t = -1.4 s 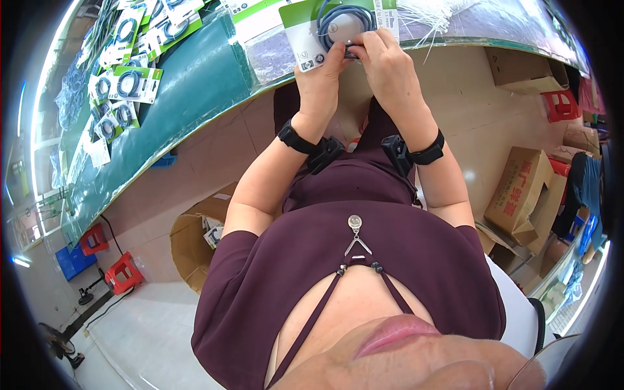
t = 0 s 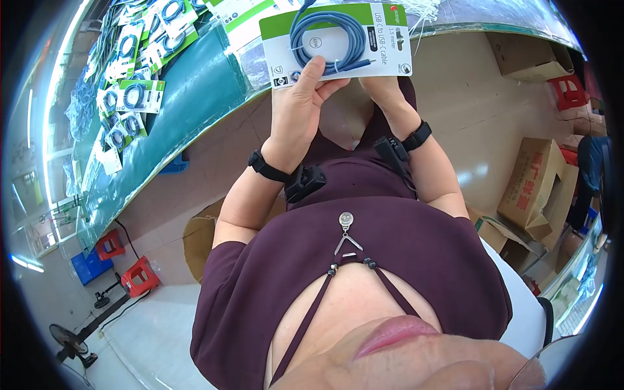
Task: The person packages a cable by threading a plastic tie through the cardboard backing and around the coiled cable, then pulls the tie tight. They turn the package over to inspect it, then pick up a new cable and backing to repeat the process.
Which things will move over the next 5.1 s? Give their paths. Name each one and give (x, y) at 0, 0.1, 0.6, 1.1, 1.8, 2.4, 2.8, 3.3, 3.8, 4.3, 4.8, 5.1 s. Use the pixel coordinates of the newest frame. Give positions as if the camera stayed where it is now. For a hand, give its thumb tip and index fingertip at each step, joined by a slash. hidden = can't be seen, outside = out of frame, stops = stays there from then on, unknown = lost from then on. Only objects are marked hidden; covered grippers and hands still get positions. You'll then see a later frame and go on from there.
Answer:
green and white card with coiled blue cable: (335, 42) (325, 39) (310, 44) (327, 55) (327, 49) (328, 51) (331, 57) (337, 58) (321, 44) (326, 78) (343, 86) (347, 84)
left hand: (315, 58)/(318, 44) (311, 56)/(314, 43) (296, 56)/(296, 44) (337, 77)/(329, 66) (336, 70)/(329, 57) (334, 71)/(325, 57) (331, 73)/(327, 62) (324, 75)/(321, 64) (311, 62)/(310, 51) (279, 86)/(297, 77) (325, 82)/(333, 81) (332, 90)/(336, 81)
right hand: (355, 50)/(352, 36) (351, 53)/(347, 41) (372, 73)/(374, 68) (347, 45)/(356, 36) (349, 44)/(359, 36) (345, 56)/(349, 49) (353, 43)/(363, 42) (347, 74)/(341, 60) (344, 74)/(339, 71) (363, 52)/(350, 63) (352, 78)/(368, 50) (371, 82)/(387, 57)

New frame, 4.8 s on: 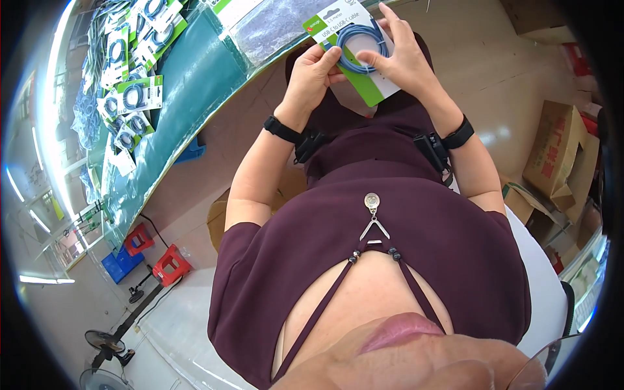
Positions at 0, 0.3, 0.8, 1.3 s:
green and white card with coiled blue cable: (355, 50) (358, 47) (366, 62) (367, 101)
left hand: (333, 47)/(342, 45) (343, 55)/(346, 45) (361, 79)/(363, 70) (374, 88)/(372, 75)
right hand: (363, 39)/(377, 8) (385, 42)/(400, 15) (392, 54)/(394, 39) (381, 92)/(382, 79)

